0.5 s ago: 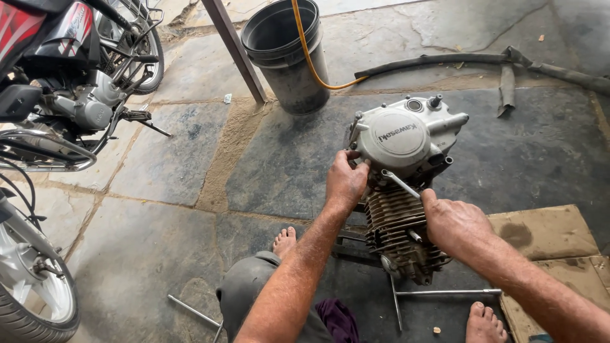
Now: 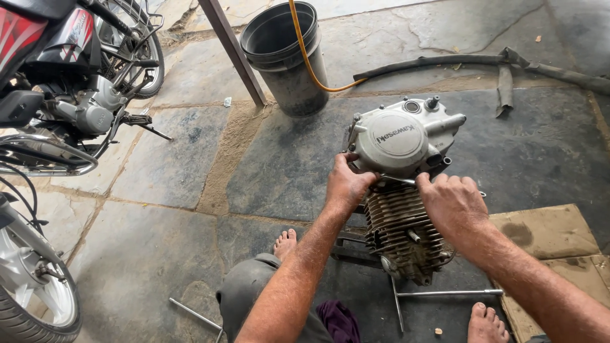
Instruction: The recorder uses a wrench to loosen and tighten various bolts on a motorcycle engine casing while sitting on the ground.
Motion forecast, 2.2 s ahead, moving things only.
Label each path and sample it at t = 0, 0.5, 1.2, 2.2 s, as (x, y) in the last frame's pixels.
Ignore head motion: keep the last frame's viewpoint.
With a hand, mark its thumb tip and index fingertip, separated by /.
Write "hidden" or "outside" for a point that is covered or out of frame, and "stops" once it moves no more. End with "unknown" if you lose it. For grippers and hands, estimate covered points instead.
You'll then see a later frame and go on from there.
silver ring wrench: (431, 186) (389, 223) (425, 205) (392, 225)
left hand: (377, 178)/(352, 156) (373, 175)/(350, 155) (362, 163)/(351, 161) (376, 175)/(352, 157)
right hand: (440, 193)/(431, 175) (377, 228)/(377, 226) (420, 200)/(413, 210) (387, 215)/(381, 218)

